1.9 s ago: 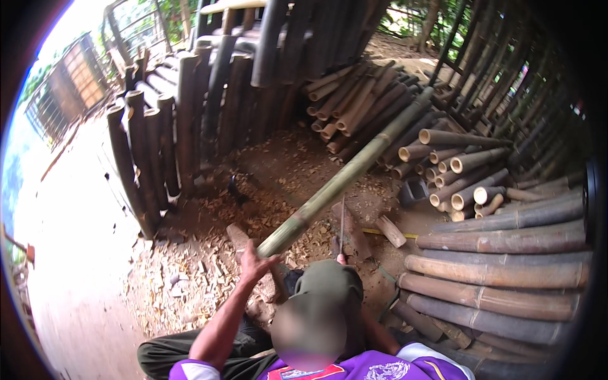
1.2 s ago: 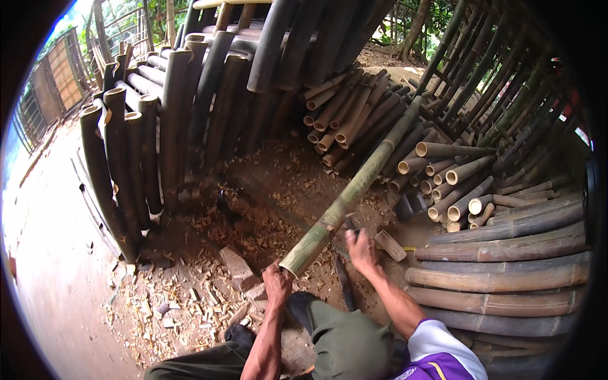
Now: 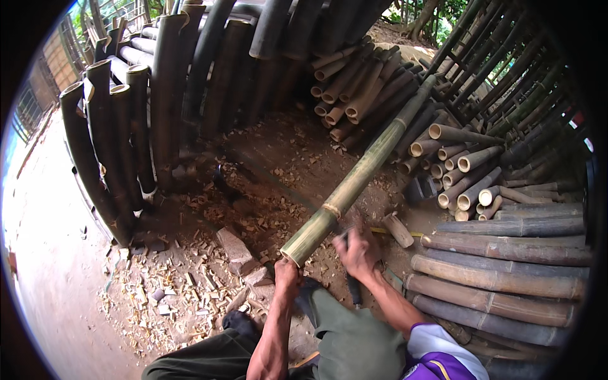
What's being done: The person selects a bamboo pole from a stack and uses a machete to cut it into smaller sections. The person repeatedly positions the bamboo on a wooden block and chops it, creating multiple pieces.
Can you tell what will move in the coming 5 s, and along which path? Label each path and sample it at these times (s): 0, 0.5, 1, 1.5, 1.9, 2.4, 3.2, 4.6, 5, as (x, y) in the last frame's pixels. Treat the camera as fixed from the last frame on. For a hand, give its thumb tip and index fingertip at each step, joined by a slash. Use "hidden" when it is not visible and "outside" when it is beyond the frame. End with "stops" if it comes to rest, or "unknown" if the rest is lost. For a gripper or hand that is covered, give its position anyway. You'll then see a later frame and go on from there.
narrow knife with dark handle: (333, 225) (392, 192) (309, 239) (336, 232) (345, 228) (309, 241) (310, 235) (334, 240) (364, 206)
left hand: (296, 255)/(302, 258) (300, 253)/(302, 257) (290, 250)/(293, 248) (291, 253)/(296, 253) (295, 257)/(301, 257) (294, 259)/(298, 264) (289, 253)/(288, 252) (294, 258)/(299, 263) (294, 259)/(301, 268)
right hand: (344, 234)/(353, 233) (379, 213)/(378, 226) (336, 244)/(346, 243) (341, 236)/(351, 236) (339, 240)/(348, 240) (329, 251)/(341, 244) (330, 245)/(339, 243) (340, 238)/(347, 242) (347, 232)/(357, 237)

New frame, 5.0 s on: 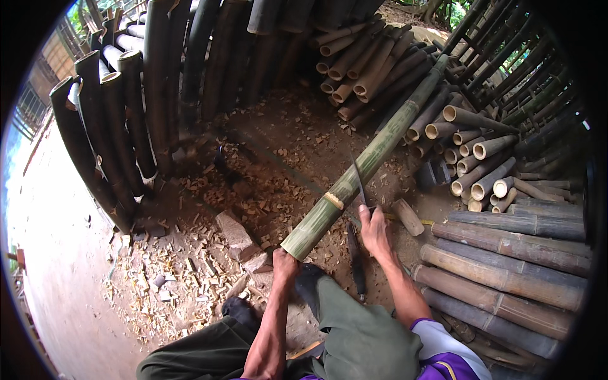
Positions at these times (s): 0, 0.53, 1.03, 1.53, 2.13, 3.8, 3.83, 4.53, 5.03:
green bamboo pole: (376, 152) (372, 156) (371, 154) (371, 158) (429, 68) (150, 308) (152, 307) (168, 314) (162, 312)
narrow knife with dark handle: (362, 190) (366, 207) (332, 243) (333, 250) stops
long machete with black handle: (356, 261) (356, 261) (356, 261) (356, 261) (356, 261) (356, 261) (356, 261) (356, 261) (271, 253)
left hand: (292, 246)/(298, 254) (297, 254)/(299, 262) (253, 279)/(257, 279) (259, 294)/(251, 279) (269, 250)/(243, 226) (147, 300)/(150, 288) (150, 303)/(152, 291) (135, 322)/(139, 339) (199, 312)/(187, 289)
right hand: (346, 217)/(357, 222) (357, 213)/(357, 224) (329, 252)/(340, 251) (348, 187)/(345, 186) (375, 151)/(381, 117) (320, 228)/(312, 202) (320, 233)/(311, 206) (334, 247)/(345, 233) (345, 248)/(352, 240)

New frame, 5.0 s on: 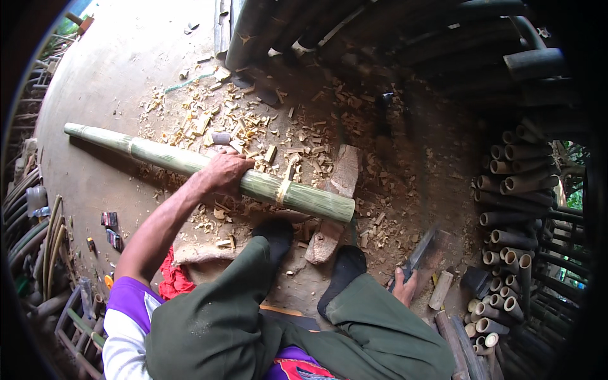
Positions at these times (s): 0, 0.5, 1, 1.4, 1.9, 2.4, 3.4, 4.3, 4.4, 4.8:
long machete with black handle: (416, 256) (348, 197) (359, 223) (359, 224) (345, 195) (350, 188) (354, 212) (338, 191) (340, 190) (362, 197)
left hand: (235, 199)/(247, 169) (238, 197)/(243, 176) (242, 197)/(247, 173) (242, 196)/(247, 172) (241, 192)/(247, 171) (241, 194)/(247, 173) (247, 179)/(250, 164) (243, 191)/(250, 173) stops
right hand: (397, 272)/(403, 269) (361, 232)/(374, 211) (359, 229)/(374, 220) (362, 228)/(374, 221) (371, 222)/(380, 211) (374, 222)/(385, 211) (360, 222)/(374, 216) (370, 225)/(379, 215) (373, 222)/(382, 211) (384, 219)/(395, 211)

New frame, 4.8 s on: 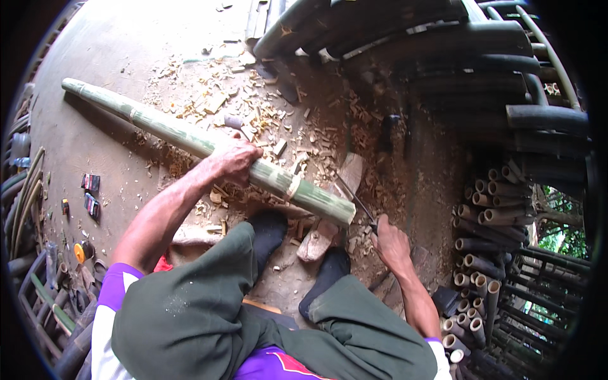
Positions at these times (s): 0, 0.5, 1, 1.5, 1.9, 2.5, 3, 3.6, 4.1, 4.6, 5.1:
long machete with black handle: (358, 202) (339, 187) (335, 176) (366, 209) (348, 193) (343, 193) (339, 188) (358, 190) (344, 194) (346, 198) (338, 189)
left hand: (240, 179)/(250, 162) (241, 178)/(251, 158) (243, 173)/(251, 156) (247, 170)/(255, 155) (248, 167)/(252, 154) (239, 185)/(248, 167) (239, 179)/(246, 163) (243, 174)/(249, 162) (248, 170)/(253, 160) stops
right hand: (372, 226)/(383, 220) (358, 224)/(371, 215) (352, 220)/(370, 213) (355, 223)/(371, 217) (355, 220)/(370, 213) (363, 228)/(374, 221) (364, 226)/(373, 216) (358, 221)/(374, 213) (359, 224)/(373, 218) stops

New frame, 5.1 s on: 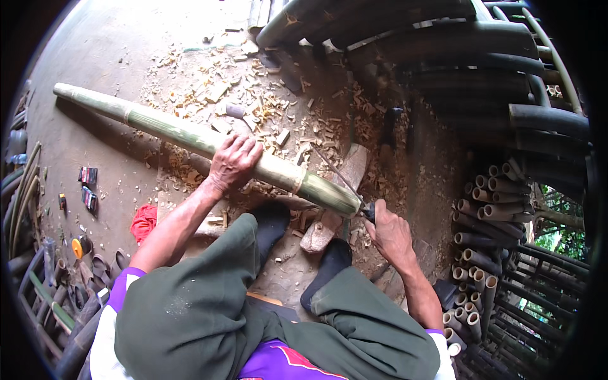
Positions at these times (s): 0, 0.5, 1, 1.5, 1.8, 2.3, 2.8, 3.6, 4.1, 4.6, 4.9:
long machete with black handle: (345, 181) (351, 177) (352, 169) (362, 202) (348, 165) (364, 189) (362, 201) (372, 200) (361, 194) (357, 190) (377, 212)
left hand: (254, 157)/(258, 145) (249, 174)/(261, 144) (243, 173)/(252, 153) (247, 168)/(255, 152) (245, 171)/(253, 153) (251, 164)/(257, 146) (253, 161)/(260, 143) (249, 168)/(257, 150) (252, 165)/(259, 151) (255, 161)/(258, 148) (258, 161)/(263, 147)

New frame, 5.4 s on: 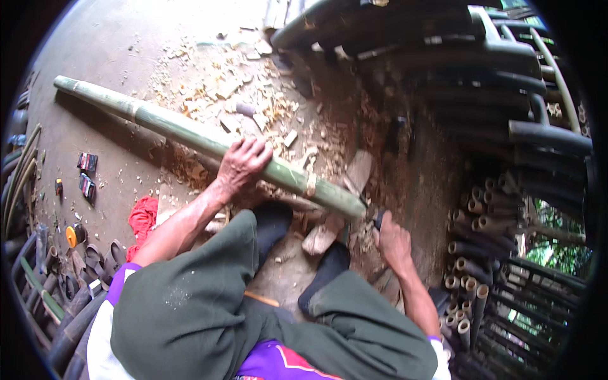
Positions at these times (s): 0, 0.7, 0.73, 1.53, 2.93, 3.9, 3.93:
green bamboo pole: (204, 137) (203, 144) (204, 144) (205, 143) (199, 128) (255, 34) (252, 36)
long machete with black handle: (366, 203) (361, 173) (365, 182) (380, 173) hidden hidden hidden
left hand: (263, 172)/(272, 148) (251, 175)/(259, 154) (252, 174)/(260, 154) (254, 168)/(259, 154) (220, 143)/(219, 144) (240, 153)/(228, 128) (239, 148)/(229, 125)
right hand: (374, 227)/(386, 220) (372, 223)/(386, 215) (371, 225)/(385, 215) (376, 223)/(393, 217) (346, 238)/(365, 212) (290, 228)/(287, 205) (294, 227)/(292, 206)

